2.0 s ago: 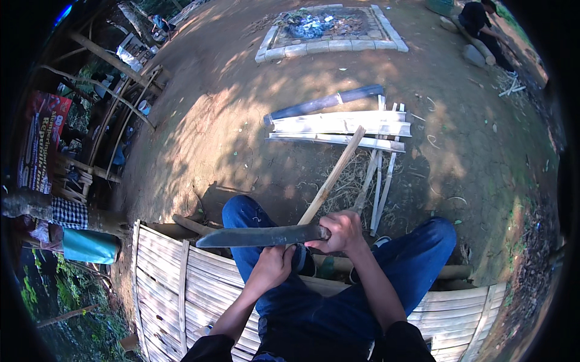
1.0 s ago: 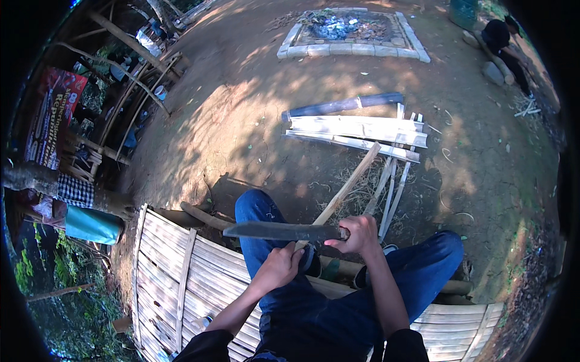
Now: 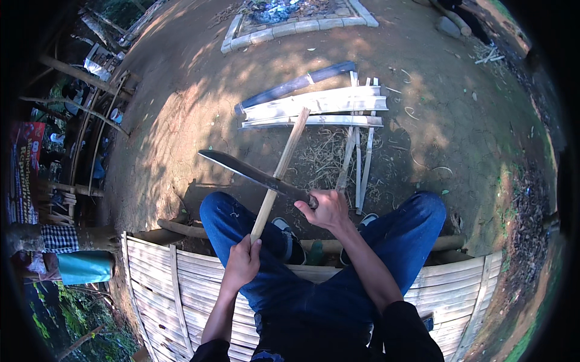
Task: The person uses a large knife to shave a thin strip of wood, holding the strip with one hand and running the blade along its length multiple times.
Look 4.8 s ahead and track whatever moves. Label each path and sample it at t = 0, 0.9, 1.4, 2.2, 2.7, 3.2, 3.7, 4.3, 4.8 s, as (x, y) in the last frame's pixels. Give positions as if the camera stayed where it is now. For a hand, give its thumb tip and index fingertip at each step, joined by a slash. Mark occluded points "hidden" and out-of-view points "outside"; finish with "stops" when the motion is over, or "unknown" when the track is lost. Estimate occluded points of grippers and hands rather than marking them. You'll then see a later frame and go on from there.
large machete knife: (270, 182) (258, 217) (269, 216) (266, 220) (295, 167) (309, 140) (353, 133) (359, 128) (287, 183)
thin bamboo strip: (272, 192) (288, 188) (292, 191) (295, 195) (285, 198) (291, 198) (303, 215) (285, 194) (288, 206)
left hand: (260, 236)/(256, 246) (268, 239)/(266, 246) (268, 246)/(264, 253) (270, 250)/(266, 255) (264, 253)/(259, 260) (267, 249)/(263, 256) (266, 267)/(262, 274) (263, 246)/(259, 254) (265, 251)/(259, 259)
right hand: (293, 204)/(314, 202) (288, 225)/(313, 213) (297, 212)/(321, 201) (295, 220)/(320, 206) (318, 189)/(339, 191) (328, 177)/(344, 185) (355, 159)/(358, 176) (359, 162)/(348, 182) (310, 204)/(334, 201)

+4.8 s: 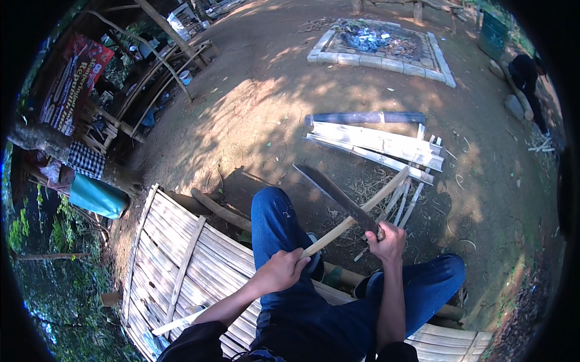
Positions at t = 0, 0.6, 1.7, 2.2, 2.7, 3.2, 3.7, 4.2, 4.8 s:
large machete knife: (348, 205) (352, 208) (419, 174) (310, 228) (320, 214) (368, 182) (380, 178) (372, 206) (296, 230)
thin bamboo strip: (345, 225) (349, 231) (339, 215) (346, 222) (338, 216) (323, 218) (323, 235) (325, 205) (342, 209)
left hand: (308, 258)/(299, 263) (307, 264)/(299, 268) (301, 260)/(295, 265) (307, 263)/(299, 268) (300, 259)/(290, 266) (286, 258)/(277, 265) (278, 273)/(271, 278) (287, 250)/(279, 257) (306, 243)/(298, 251)
right hand: (362, 231)/(380, 236) (369, 230)/(384, 229) (412, 214)/(396, 227) (338, 249)/(356, 241) (346, 234)/(361, 236) (372, 212)/(375, 227) (380, 207)/(379, 223) (372, 211)/(365, 232) (319, 252)/(342, 249)

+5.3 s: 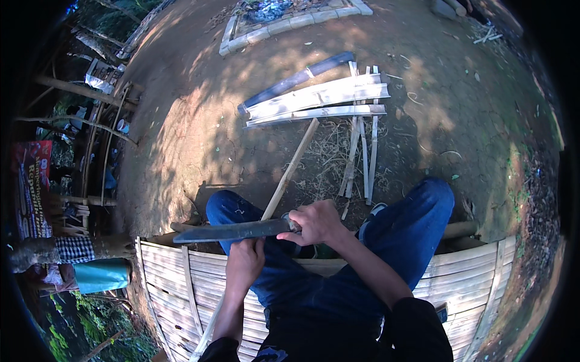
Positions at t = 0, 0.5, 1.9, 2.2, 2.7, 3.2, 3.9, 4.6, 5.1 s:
large machete knife: (251, 230) (265, 194) (268, 190) (271, 183) (278, 168) (258, 197) (270, 177) (299, 151) (305, 143)
thin bamboo strip: (282, 186) (282, 185) (289, 171) (292, 174) (286, 176) (289, 174) (288, 174) (289, 188) (283, 193)
left hand: (261, 235)/(255, 247) (257, 238)/(250, 249) (265, 225)/(257, 234) (265, 227)/(258, 236) (261, 227)/(255, 235) (264, 228)/(258, 237) (267, 224)/(262, 230) (262, 231)/(258, 239) (251, 243)/(247, 252)
right hand: (281, 232)/(306, 221) (295, 207)/(313, 202) (294, 210)/(316, 207) (300, 199)/(318, 192) (299, 191)/(317, 189) (288, 211)/(311, 205) (293, 198)/(313, 189) (319, 168)/(339, 177) (324, 163)/(343, 174)

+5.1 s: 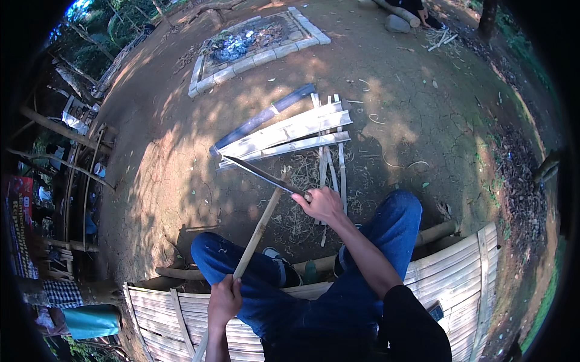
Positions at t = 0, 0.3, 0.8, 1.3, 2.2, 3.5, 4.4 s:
large machete knife: (274, 181) (283, 166) (245, 232) (299, 157) (261, 206) (251, 235) (258, 226)
thin bamboo strip: (259, 230) (261, 235) (270, 218) (210, 204) (257, 212) (259, 208) (270, 198)
left hand: (237, 279)/(234, 288) (243, 279)/(240, 286) (246, 273)/(242, 280) (212, 259)/(218, 275) (239, 257)/(240, 274) (242, 258)/(245, 273) (258, 240)/(263, 253)
right hand: (293, 197)/(312, 204) (300, 189)/(316, 203) (274, 238)/(291, 225) (313, 187)/(315, 203) (290, 223)/(309, 218) (280, 242)/(295, 229) (282, 238)/(302, 219)

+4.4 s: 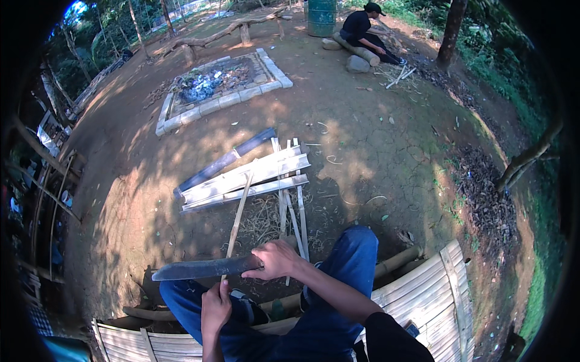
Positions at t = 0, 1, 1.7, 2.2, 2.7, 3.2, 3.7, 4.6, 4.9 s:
large machete knife: (222, 267) (235, 258) (231, 273) (236, 279) (232, 284) (226, 295) (234, 279) (229, 299) (236, 238)
thin bamboo strip: (232, 241) (236, 239) (238, 245) (231, 254) (246, 256) (240, 258) (245, 240) (249, 255) (244, 262)
left hand: (223, 280)/(228, 292) (228, 279)/(231, 291) (227, 294)/(225, 303) (221, 299)/(222, 311) (231, 297)/(234, 308) (225, 298)/(229, 306) (233, 288)/(234, 296) (237, 303)/(235, 309) (235, 305)/(231, 314)
right hand: (246, 277)/(263, 260) (251, 270)/(264, 256) (248, 276)/(261, 260) (252, 281)/(264, 266) (251, 288)/(262, 275) (245, 296)/(254, 282) (253, 287)/(257, 272) (247, 296)/(255, 281) (252, 258)/(261, 258)

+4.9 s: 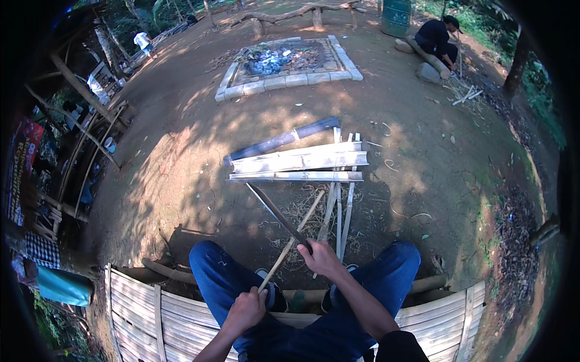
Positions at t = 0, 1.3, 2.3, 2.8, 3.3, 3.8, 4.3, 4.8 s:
large machete knife: (285, 223) (275, 244) (316, 222) (313, 264) (317, 250) (332, 225) (418, 172) (416, 159)
thin bamboo strip: (286, 249) (298, 206) (256, 236) (278, 230) (264, 241) (278, 248) (282, 252) (287, 261)
left hand: (265, 291)/(257, 298) (273, 255)/(267, 258) (241, 281)/(236, 289) (260, 275)/(255, 281) (254, 272)/(246, 277) (264, 277)/(254, 279) (265, 282)/(255, 283) (268, 286)/(259, 284)
right hand: (296, 248)/(304, 249) (290, 258)/(302, 243) (317, 225)/(321, 230) (306, 275)/(304, 261) (310, 236)/(303, 239) (341, 211)/(340, 214) (366, 170)/(359, 176) (357, 151)/(354, 148)

